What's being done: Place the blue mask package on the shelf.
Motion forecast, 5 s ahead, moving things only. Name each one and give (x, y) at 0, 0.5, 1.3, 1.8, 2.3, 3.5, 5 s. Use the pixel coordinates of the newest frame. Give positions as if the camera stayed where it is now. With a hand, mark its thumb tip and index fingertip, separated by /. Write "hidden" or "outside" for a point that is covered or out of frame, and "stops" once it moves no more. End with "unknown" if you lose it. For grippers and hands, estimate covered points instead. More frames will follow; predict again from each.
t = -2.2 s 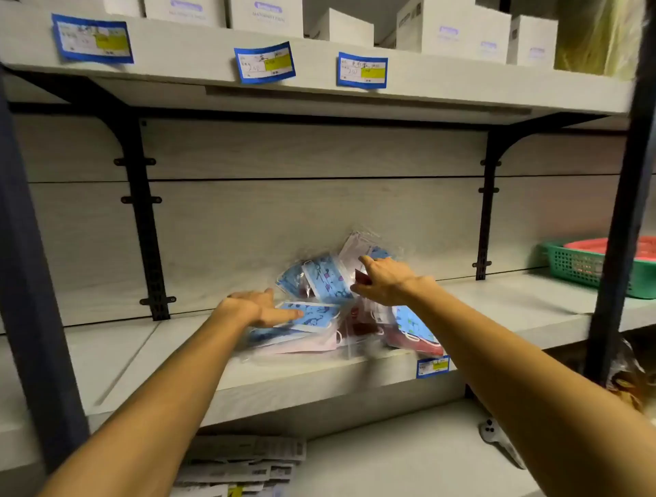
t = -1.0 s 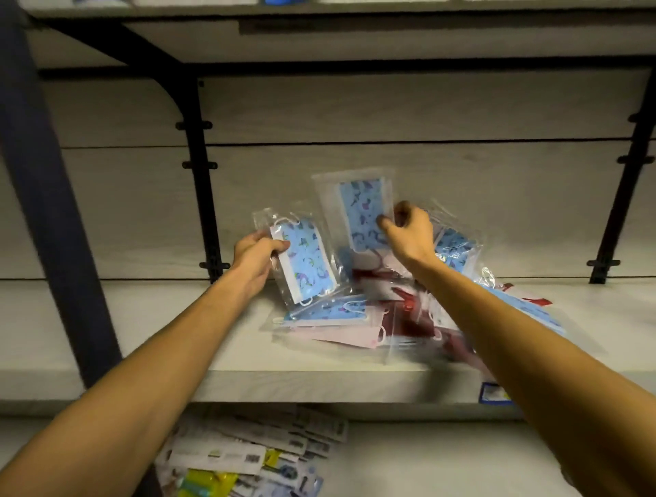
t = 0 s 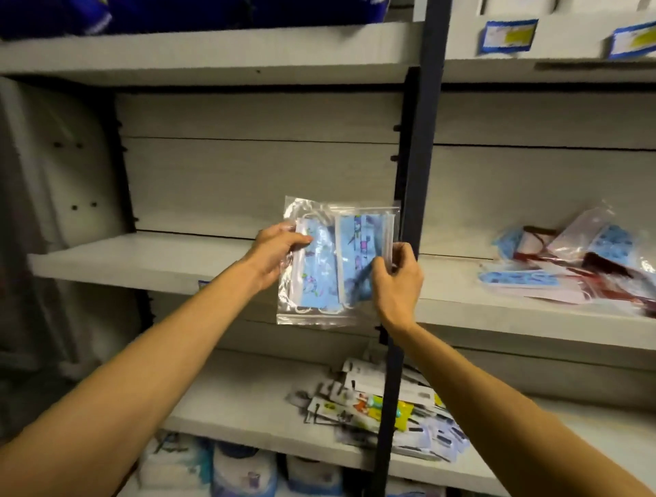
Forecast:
blue patterned mask package: (318, 264) (218, 241) (168, 244) (163, 246) (155, 249) hidden hidden
blue patterned mask package: (361, 256) (257, 235) (191, 245) (191, 248) stops
blue patterned mask package: (519, 278) (519, 278) (519, 278) (519, 278) (519, 278) (540, 275) (511, 256)
blue patterned mask package: hidden hidden hidden hidden hidden outside (590, 233)
left hand: (310, 244)/(306, 230) (205, 229)/(212, 226) (192, 255)/(186, 238) (224, 243)/(225, 230) (358, 264)/(360, 255) (547, 280)/(532, 267) (517, 234)/(509, 236)
right hand: (378, 258)/(382, 253) (267, 239)/(276, 228) (198, 252)/(225, 245) (252, 247)/(274, 231) (414, 275)/(410, 256) (650, 281)/outside (630, 248)/(614, 233)

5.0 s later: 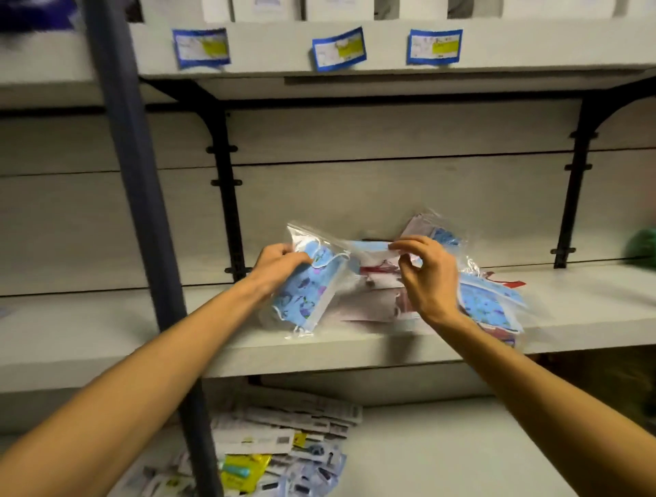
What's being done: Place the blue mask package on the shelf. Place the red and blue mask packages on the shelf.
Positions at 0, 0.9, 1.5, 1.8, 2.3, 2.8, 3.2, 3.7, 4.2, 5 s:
blue patterned mask package: (308, 284) outside outside outside hidden hidden hidden hidden hidden hidden
blue patterned mask package: (371, 251) (14, 361) outside stops
left hand: (310, 259)/(302, 262) outside outside outside outside outside (68, 367)/(89, 331) (279, 376)/(294, 337) (392, 287)/(381, 273) (437, 259)/(422, 245)
right hand: (407, 261)/(391, 248) (39, 393)/(13, 387) (0, 344)/outside outside outside (16, 309)/(75, 287) (119, 371)/(142, 333) (344, 394)/(369, 347) (478, 303)/(509, 294) (486, 289)/(489, 279)

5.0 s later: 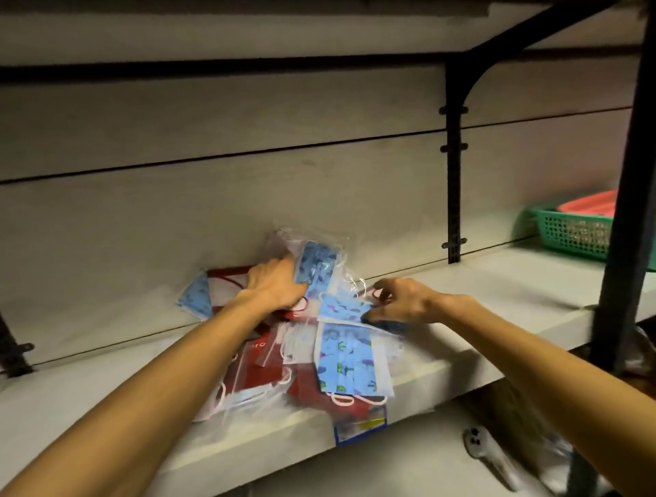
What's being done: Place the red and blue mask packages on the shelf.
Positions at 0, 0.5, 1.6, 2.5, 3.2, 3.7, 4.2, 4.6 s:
blue patterned mask package: (318, 266) (320, 266) (297, 233) outside outside outside outside outside
blue patterned mask package: (345, 308) (377, 300) (383, 260) (77, 320) outside outside outside outside
left hand: (306, 282)/(288, 265) (330, 279)/(296, 264) (279, 219)/(274, 210) outside unknown
right hand: (363, 318)/(372, 298) (392, 301)/(405, 297) (398, 259)/(403, 260) (162, 324)/(158, 319) outside outside outside outside

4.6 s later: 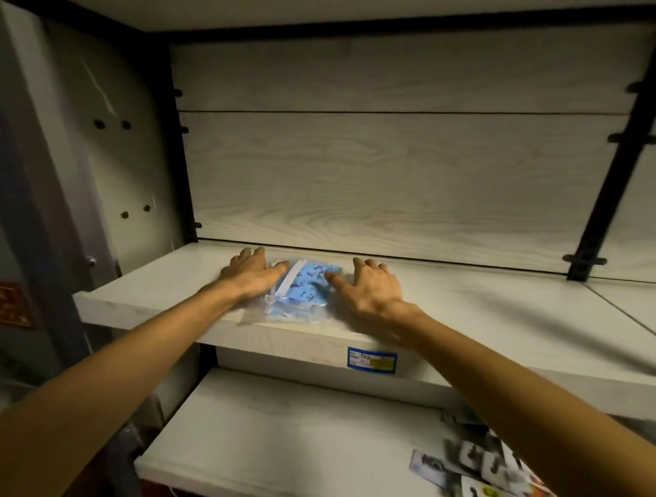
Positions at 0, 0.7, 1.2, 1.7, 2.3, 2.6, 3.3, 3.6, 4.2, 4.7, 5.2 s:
blue patterned mask package: outside outside outside outside outside outside outside outside outside (575, 321) (395, 271)
red mask package: hidden hidden hidden hidden outside outside outside outside outside (487, 320) (307, 244)
left hand: (289, 259)/(262, 246) outside/(635, 370) outside outside outside outside outside outside outside (467, 362)/(455, 333) (299, 263)/(294, 253)
right hand: (326, 273)/(354, 267) outside outside outside outside outside outside outside outside (590, 338)/(593, 315) (406, 276)/(417, 261)

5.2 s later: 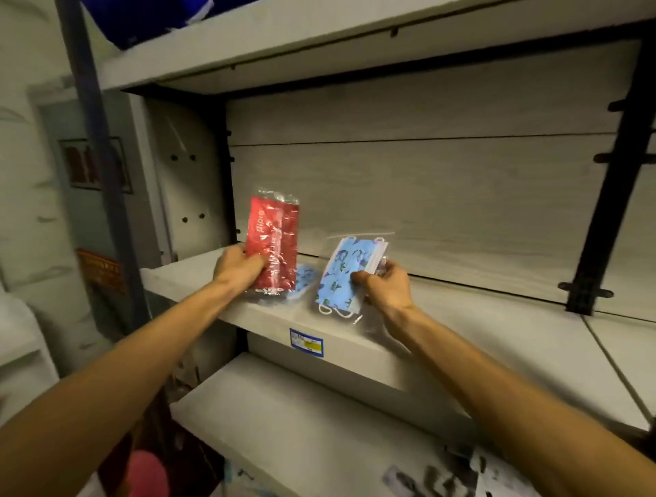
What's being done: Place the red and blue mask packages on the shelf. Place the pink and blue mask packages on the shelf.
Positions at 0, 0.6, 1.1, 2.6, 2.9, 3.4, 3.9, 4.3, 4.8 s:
blue patterned mask package: (348, 275) (279, 279) stops
red mask package: (273, 244) (246, 260) (252, 206) (371, 300) stops
left hand: (267, 259)/(266, 251) (236, 266)/(243, 262) (242, 211)/(245, 211) (640, 482)/(599, 453) outside outside outside outside outside
right hand: (356, 279)/(369, 268) (280, 282)/(309, 277) (309, 270)/(324, 262) outside outside unknown

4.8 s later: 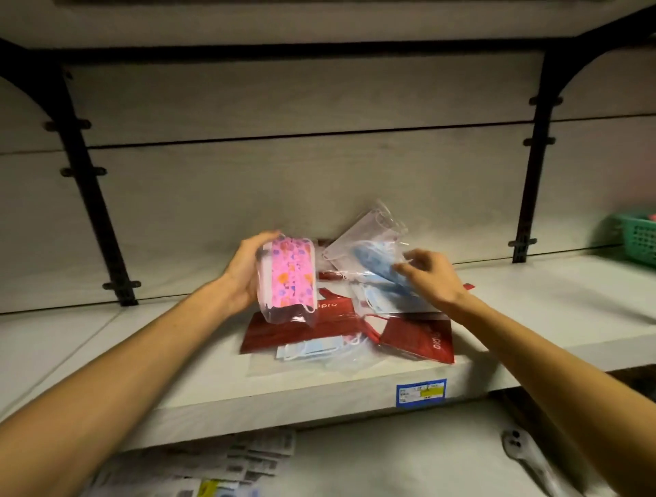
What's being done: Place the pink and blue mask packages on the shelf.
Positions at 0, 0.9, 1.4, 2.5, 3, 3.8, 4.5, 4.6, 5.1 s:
pink patterned mask package: (290, 275) (139, 304) outside outside outside outside stops
light blue pleated mask package: (381, 263) (249, 272) outside outside outside outside outside outside outside
left hand: (279, 234)/(298, 251) (100, 311)/(125, 295) outside outside outside outside outside outside outside
right hand: (396, 267)/(394, 264) (277, 288)/(272, 277) outside outside outside outside outside outside outside

